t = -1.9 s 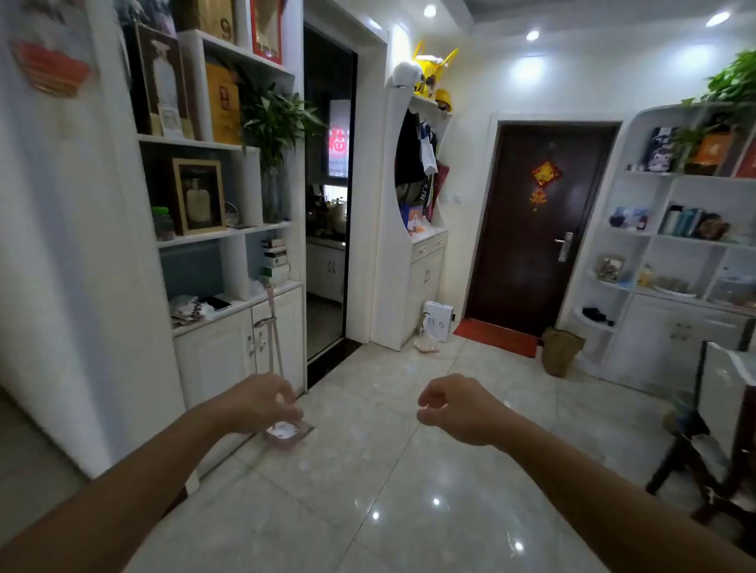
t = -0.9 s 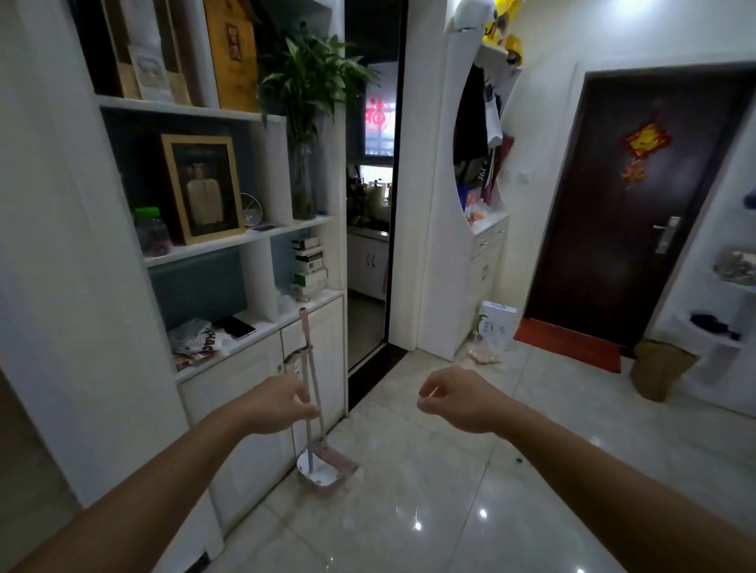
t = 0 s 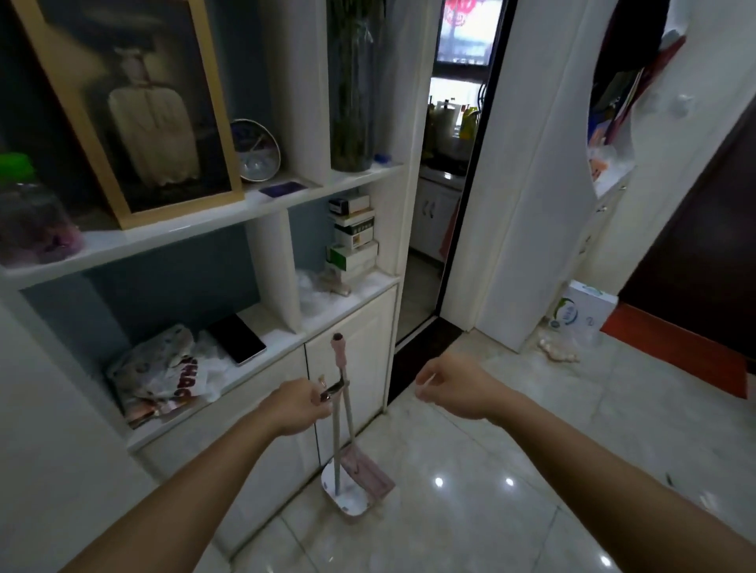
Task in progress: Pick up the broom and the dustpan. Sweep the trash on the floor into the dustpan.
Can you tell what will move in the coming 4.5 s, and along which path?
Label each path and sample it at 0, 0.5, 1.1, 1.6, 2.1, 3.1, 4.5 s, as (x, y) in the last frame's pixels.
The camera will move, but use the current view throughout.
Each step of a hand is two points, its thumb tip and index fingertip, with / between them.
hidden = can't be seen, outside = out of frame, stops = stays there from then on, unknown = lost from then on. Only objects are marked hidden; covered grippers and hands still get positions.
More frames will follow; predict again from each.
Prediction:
pink broom with metal handle: (347, 408) (347, 408) (368, 407) (431, 457) (525, 494) outside (745, 506)
pink and white long-handled dustpan: (353, 482) (338, 425) (358, 411) (395, 398) (502, 423) (709, 490) (732, 440)
left hand: (331, 408)/(317, 418) (339, 400)/(323, 396) (356, 404)/(349, 401) (403, 430)/(398, 435) (512, 475)/(506, 475) (632, 464)/(624, 465) (675, 419)/(675, 420)
right hand: (416, 388)/(415, 385) (344, 328)/(348, 350) (351, 358)/(351, 359) (425, 409)/(421, 412) (552, 468)/(546, 467) outside outside

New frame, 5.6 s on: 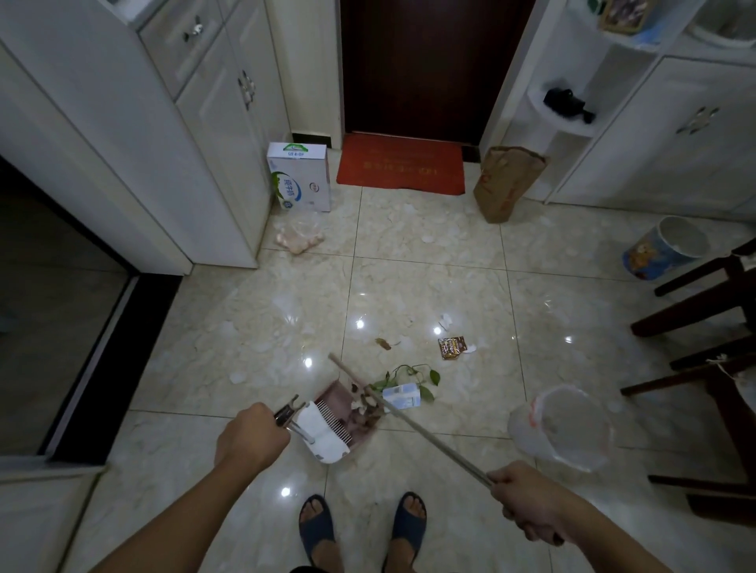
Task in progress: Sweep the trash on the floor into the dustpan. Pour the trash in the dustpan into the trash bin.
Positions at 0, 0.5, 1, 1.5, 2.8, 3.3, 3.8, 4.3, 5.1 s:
pink broom with metal handle: (408, 421) (392, 448) (394, 450) (412, 404) (419, 474) (464, 511) hidden hidden outside
pink and white long-handled dustpan: (330, 425) (330, 429) (330, 436) (332, 439) (351, 449) (392, 476) hidden hidden outside
green leafy sprig: (408, 378) (404, 395) (386, 415) (381, 410) (362, 437) (400, 452) hidden hidden outside
blue and white packet: (402, 397) (411, 416) stops
left hand: (276, 432)/(273, 440) (279, 435)/(276, 444) (274, 441)/(270, 454) (275, 449)/(273, 461) (269, 494)/(259, 515) (301, 503)/(288, 527) unknown
right hand: (504, 492)/(489, 500) (448, 507)/(449, 512) (469, 514)/(472, 521) (488, 483)/(472, 485) (503, 546)/(510, 556) outside unknown

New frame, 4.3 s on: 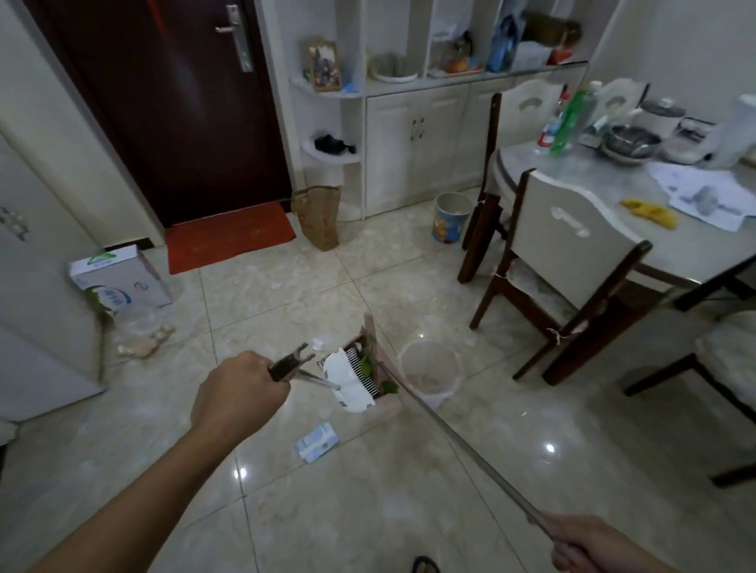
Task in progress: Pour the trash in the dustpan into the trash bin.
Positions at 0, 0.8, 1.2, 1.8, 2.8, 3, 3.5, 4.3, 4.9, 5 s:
pink broom with metal handle: hidden (506, 402) (526, 408) (544, 389) (539, 429) (541, 414) (552, 411) (522, 424) (518, 451) (521, 455)
pink and white long-handled dustpan: hidden (437, 335) (462, 332) (462, 332) (473, 339) (471, 337) (469, 338) (482, 345) (505, 358) (506, 358)
green leafy sprig: hidden (418, 334) (433, 335) (439, 326) (443, 340) (443, 339) (437, 340) (430, 366) (436, 370) (443, 385)

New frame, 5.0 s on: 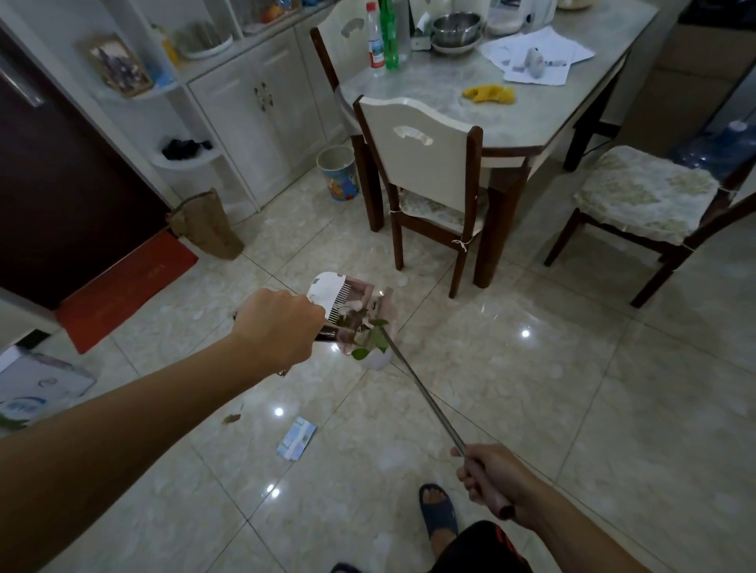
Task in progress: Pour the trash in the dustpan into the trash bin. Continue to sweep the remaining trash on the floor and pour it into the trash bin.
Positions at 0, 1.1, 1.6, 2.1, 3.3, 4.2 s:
pink broom with metal handle: (413, 376) (430, 351) (414, 345) (421, 369) (302, 361) (239, 476)
pink and white long-handled dustpan: (337, 302) (337, 292) (336, 293) (339, 297) (221, 387) (141, 529)
blue and white packet: (297, 438) (297, 438) (297, 438) (297, 438) (297, 438) (276, 454)
left hand: (306, 324)/(297, 327) (308, 323)/(296, 327) (303, 321)/(292, 327) (303, 316)/(291, 318) (63, 454)/(54, 473) outside
right hand: (463, 456)/(451, 460) (492, 438)/(476, 445) (479, 444)/(461, 444) (475, 457)/(460, 463) (397, 437)/(380, 436) (279, 511)/(285, 510)

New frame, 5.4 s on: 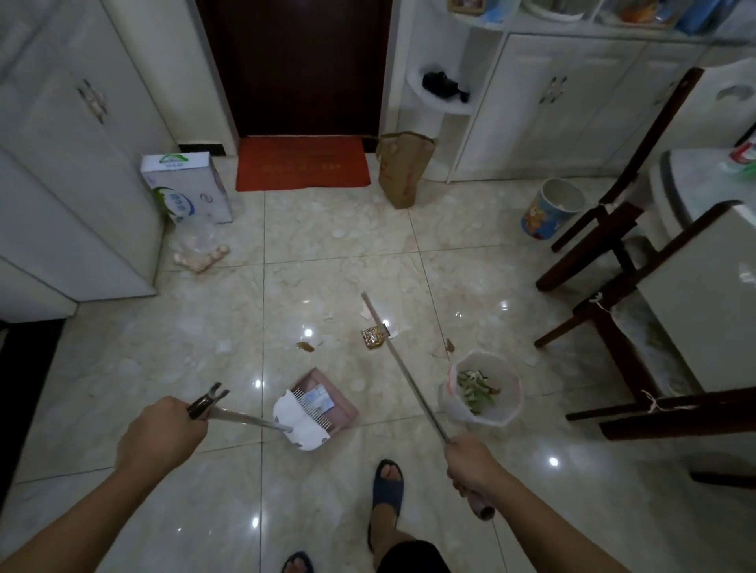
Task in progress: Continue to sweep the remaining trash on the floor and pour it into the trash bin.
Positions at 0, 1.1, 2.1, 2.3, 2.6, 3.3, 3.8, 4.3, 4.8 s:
pink broom with metal handle: (404, 370) (323, 311) (304, 311) (289, 326) (294, 301) (292, 322) (368, 280) (405, 293) (377, 306)
pink and white long-handled dustpan: (312, 412) (249, 306) (235, 307) (228, 309) (228, 309) (232, 316) (290, 283) (333, 285) (335, 279)
blue and white packet: (315, 401) (265, 346) (261, 346) (256, 347) (260, 348) (258, 351) (306, 318) (335, 327) (336, 329)
gold and brown wrapper: (376, 337) (376, 337) (376, 337) (376, 337) (376, 337) (376, 337) (376, 337) (376, 337) (342, 284)
left hand: (192, 426)/(189, 435) (163, 298)/(156, 301) (156, 304)/(153, 307) (157, 304)/(153, 307) (160, 305)/(154, 307) (158, 311)/(152, 321) (215, 287)/(208, 293) (274, 267)/(271, 267) (288, 256)/(284, 254)
right hand: (457, 452)/(449, 460) (351, 347)/(353, 351) (336, 339)/(338, 343) (344, 349)/(337, 357) (351, 327)/(340, 337) (362, 352)/(347, 355) (425, 322)/(412, 325) (429, 330)/(427, 334) (423, 335)/(416, 346)

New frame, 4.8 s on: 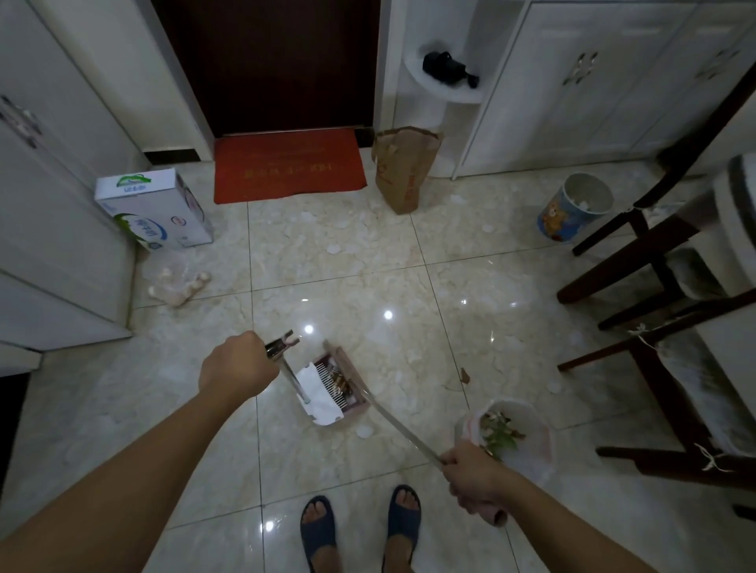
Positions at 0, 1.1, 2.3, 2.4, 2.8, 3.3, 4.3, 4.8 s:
pink broom with metal handle: (387, 415) (402, 403) (512, 407) (505, 419) (477, 439) (500, 420) (468, 487) (521, 572)
pink and white long-handled dustpan: (330, 389) (333, 392) (425, 399) (426, 401) (424, 401) (421, 408) (407, 437) (442, 528)
blue and white packet: (337, 386) (345, 386) (435, 397) (436, 398) (433, 400) (430, 405) (420, 433) (463, 519)
dry brown leaf: (464, 376) (464, 376) hidden hidden hidden (442, 409) (453, 475) (461, 524)
white paper scrap: hidden (342, 376) (391, 369) (392, 370) (391, 371) (391, 371) hidden hidden
left hand: (265, 363)/(259, 364) (258, 380)/(253, 384) (355, 379)/(353, 384) (358, 375)/(358, 378) (376, 377)/(373, 374) (375, 381)/(374, 382) (344, 420)/(336, 430) (344, 522)/(307, 533)
right hand: (452, 466)/(442, 475) (495, 463)/(473, 455) (563, 475)/(555, 481) (556, 482)/(555, 492) (546, 514)/(542, 508) (586, 499)/(569, 503) outside outside

